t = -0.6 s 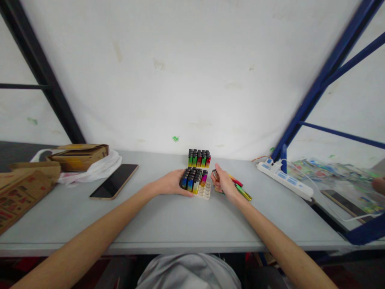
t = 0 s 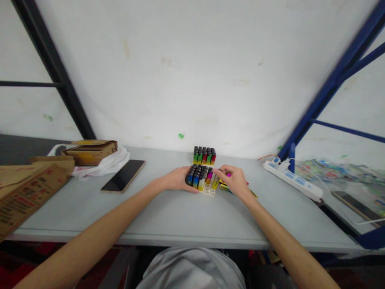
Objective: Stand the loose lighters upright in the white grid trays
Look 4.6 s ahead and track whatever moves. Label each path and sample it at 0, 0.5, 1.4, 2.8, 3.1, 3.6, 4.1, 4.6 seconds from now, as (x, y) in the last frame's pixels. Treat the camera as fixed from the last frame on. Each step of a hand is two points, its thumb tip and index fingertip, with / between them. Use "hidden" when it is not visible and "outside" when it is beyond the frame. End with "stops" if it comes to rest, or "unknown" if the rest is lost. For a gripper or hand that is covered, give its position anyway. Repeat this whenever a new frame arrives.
pink and gold lighter: (228, 175) (228, 175) (228, 175) (226, 169) (221, 177) (222, 172) (210, 182) (208, 180)
right hand: (214, 170)/(218, 177) (206, 177)/(215, 180) (233, 177)/(232, 177) (226, 159)/(222, 173) (218, 166)/(222, 180) (222, 163)/(216, 170) (211, 176)/(214, 179) (205, 182)/(215, 187)

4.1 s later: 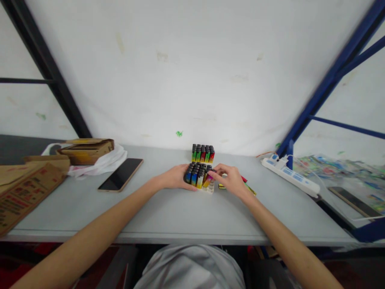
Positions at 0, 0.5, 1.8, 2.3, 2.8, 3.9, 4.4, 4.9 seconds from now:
blue and gold lighter: (223, 187) hidden (226, 170) (222, 169) (221, 172) (206, 182) stops
right hand: (209, 173)/(212, 176) (204, 180)/(213, 185) (226, 164)/(223, 166) (223, 159)/(221, 173) (218, 165)/(221, 177) (205, 183)/(210, 183) (234, 169)/(233, 165) (232, 172)/(233, 172)

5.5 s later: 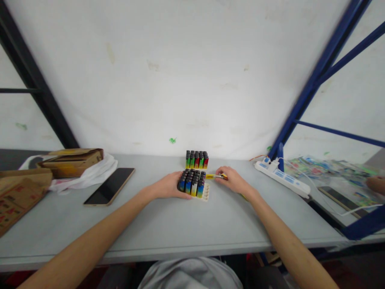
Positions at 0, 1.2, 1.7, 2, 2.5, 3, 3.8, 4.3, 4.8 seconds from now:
silver and gold lighter: (215, 177) (217, 157) (210, 167) (208, 171) (204, 174) stops
green and gold lighter: (243, 192) (243, 192) (243, 192) (243, 192) (241, 190) (235, 186) (217, 176) (215, 168) (206, 178)
right hand: (216, 179)/(216, 177) (212, 167)/(212, 176) (208, 174)/(212, 182) (204, 182)/(208, 186) (241, 194)/(237, 189) (235, 190)/(231, 185) (210, 174)/(216, 182) (212, 168)/(211, 173) (205, 175)/(208, 181)

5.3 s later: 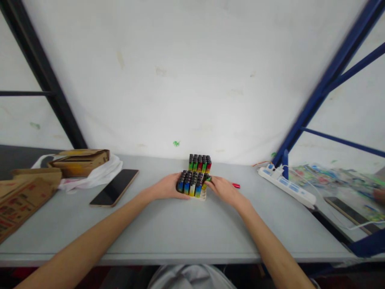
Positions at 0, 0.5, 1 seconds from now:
right hand: (206, 183)/(208, 186) (203, 188)/(206, 188) (225, 183)/(225, 182)

